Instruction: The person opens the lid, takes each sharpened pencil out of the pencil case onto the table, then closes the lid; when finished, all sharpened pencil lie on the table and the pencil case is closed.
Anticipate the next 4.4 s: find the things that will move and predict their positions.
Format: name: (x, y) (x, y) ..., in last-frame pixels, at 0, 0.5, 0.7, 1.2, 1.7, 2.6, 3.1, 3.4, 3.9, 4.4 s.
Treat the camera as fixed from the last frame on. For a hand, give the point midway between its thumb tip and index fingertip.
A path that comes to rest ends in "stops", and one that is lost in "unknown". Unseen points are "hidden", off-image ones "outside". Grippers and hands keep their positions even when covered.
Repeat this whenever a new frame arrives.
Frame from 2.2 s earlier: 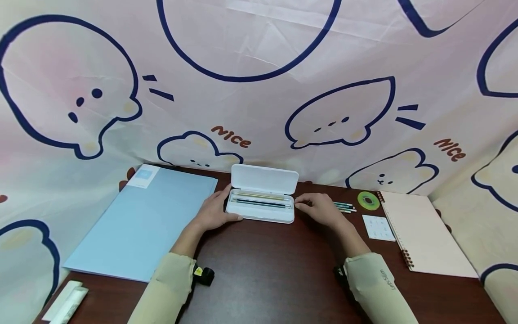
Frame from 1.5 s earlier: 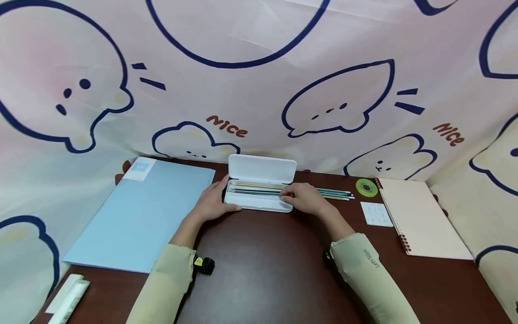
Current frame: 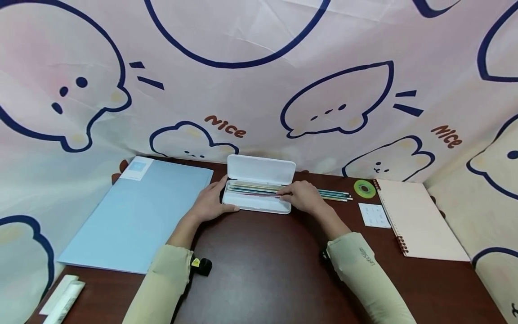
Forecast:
red pencil: (257, 192) (267, 189) (280, 188) (315, 191) (324, 200) (322, 203) (321, 200) (320, 198) (322, 198) (324, 199)
right hand: (273, 195) (283, 192) (292, 191) (328, 195) (339, 201) (334, 207) (317, 206) (314, 200) (288, 189) (272, 192)

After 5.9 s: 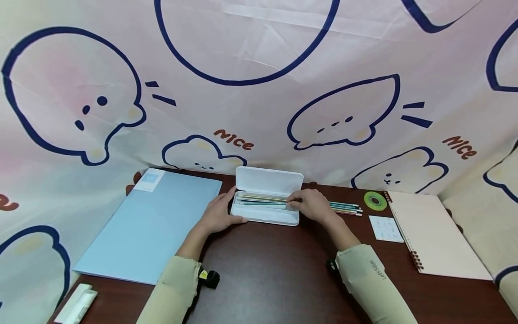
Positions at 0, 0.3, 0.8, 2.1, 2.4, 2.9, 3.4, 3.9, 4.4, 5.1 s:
light blue pencil: (269, 203) (274, 197) (304, 196) (331, 212) (330, 211) (331, 210) (332, 211) (331, 210) (337, 212) (337, 212)
right hand: (282, 204) (292, 201) (317, 199) (347, 215) (347, 215) (347, 214) (347, 211) (345, 209) (325, 201) (294, 199)

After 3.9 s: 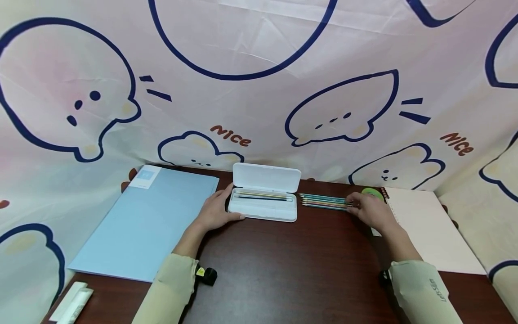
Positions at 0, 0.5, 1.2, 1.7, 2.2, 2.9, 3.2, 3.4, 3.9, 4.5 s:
right hand: (342, 205) (322, 197) (292, 196) (281, 200) (278, 199) (274, 204) stops

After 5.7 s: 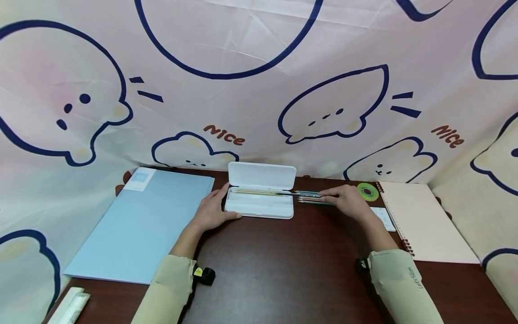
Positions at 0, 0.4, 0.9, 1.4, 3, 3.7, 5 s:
dark navy pencil: (300, 195) (317, 199) (326, 205) stops
yellow pencil: (259, 193) (259, 193) (259, 193) (259, 193) (259, 194) (260, 192) (276, 190)
right hand: (316, 196) (333, 201) (343, 206) (340, 207) (271, 199) (270, 194) (292, 195)

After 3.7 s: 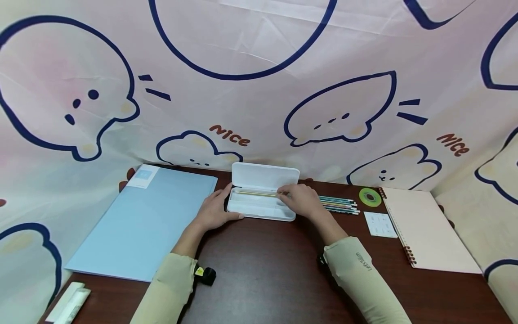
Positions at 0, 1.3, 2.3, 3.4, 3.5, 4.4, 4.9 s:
yellow pencil: (263, 193) (280, 192) (327, 213) (333, 213) stops
right hand: (273, 195) (295, 197) (343, 214) (334, 200) (327, 193) (283, 187) (278, 201)

